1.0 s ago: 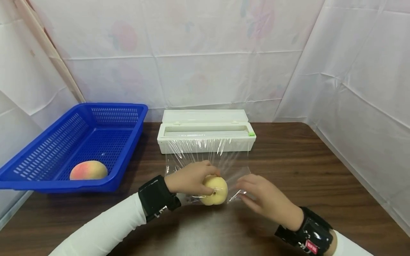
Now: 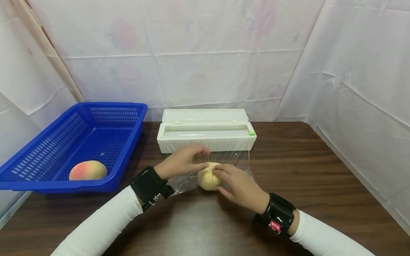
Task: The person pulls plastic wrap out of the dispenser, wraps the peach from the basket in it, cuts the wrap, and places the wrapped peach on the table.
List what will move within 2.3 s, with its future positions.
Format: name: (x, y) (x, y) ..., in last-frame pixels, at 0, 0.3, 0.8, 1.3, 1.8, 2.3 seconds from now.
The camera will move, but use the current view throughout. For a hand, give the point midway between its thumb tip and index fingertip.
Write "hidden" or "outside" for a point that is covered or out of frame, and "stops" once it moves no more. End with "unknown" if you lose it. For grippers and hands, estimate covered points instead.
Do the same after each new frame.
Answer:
left hand: (203, 163) (204, 174) (204, 181) (205, 179) (209, 157) (230, 135)
right hand: (210, 180) (210, 175) (209, 182) (212, 177) (226, 166) (241, 149)

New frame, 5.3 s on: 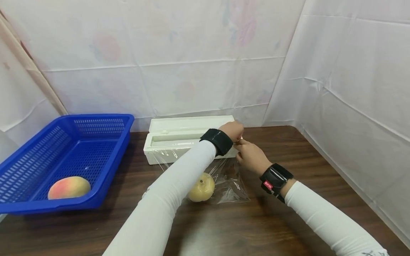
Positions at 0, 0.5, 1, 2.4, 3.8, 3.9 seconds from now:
left hand: (230, 136) (228, 136) (219, 140) (197, 140) (188, 140) (188, 140)

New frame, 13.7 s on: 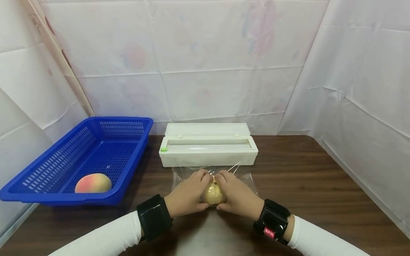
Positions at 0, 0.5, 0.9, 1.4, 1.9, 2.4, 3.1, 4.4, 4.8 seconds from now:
yellow-pink peach: (213, 191) (214, 191) (214, 196) (214, 209) (217, 210) (217, 207) (216, 205) (214, 189) (214, 188)
clear plastic wrap sheet: (213, 186) (214, 186) (214, 189) (214, 202) (215, 208) (216, 204) (216, 202) (212, 193) (218, 190)
left hand: (205, 194) (205, 192) (204, 198) (204, 208) (206, 203) (211, 210) (208, 205) (203, 177) (211, 188)
right hand: (210, 193) (211, 192) (211, 198) (213, 210) (215, 210) (215, 207) (217, 192) (208, 191) (209, 187)

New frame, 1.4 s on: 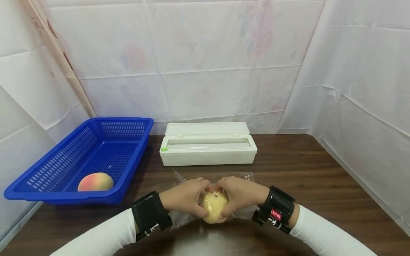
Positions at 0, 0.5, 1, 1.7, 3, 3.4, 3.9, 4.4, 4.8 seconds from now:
yellow-pink peach: (214, 206) (216, 207) (217, 205) (216, 202) (214, 187) stops
clear plastic wrap sheet: (213, 199) (215, 206) (215, 201) (215, 200) (212, 191) (218, 188) stops
left hand: (203, 205) (206, 201) (211, 207) (208, 202) (203, 176) (211, 186) stops
right hand: (213, 207) (215, 207) (215, 204) (217, 189) (208, 189) (209, 185) (209, 182) (233, 174) (239, 185)

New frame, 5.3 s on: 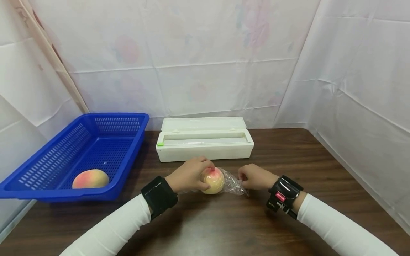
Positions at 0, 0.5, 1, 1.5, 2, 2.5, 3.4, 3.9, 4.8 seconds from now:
clear plastic wrap sheet: (216, 182) (215, 180) (212, 180) (212, 180) (212, 181) (199, 182) (201, 181) (208, 181) (211, 183)
left hand: (207, 180) (207, 181) (207, 180) (206, 180) (205, 179) (179, 174) (170, 186) (189, 175) (203, 175)
right hand: (238, 184) (226, 172) (212, 172) (210, 177) stops

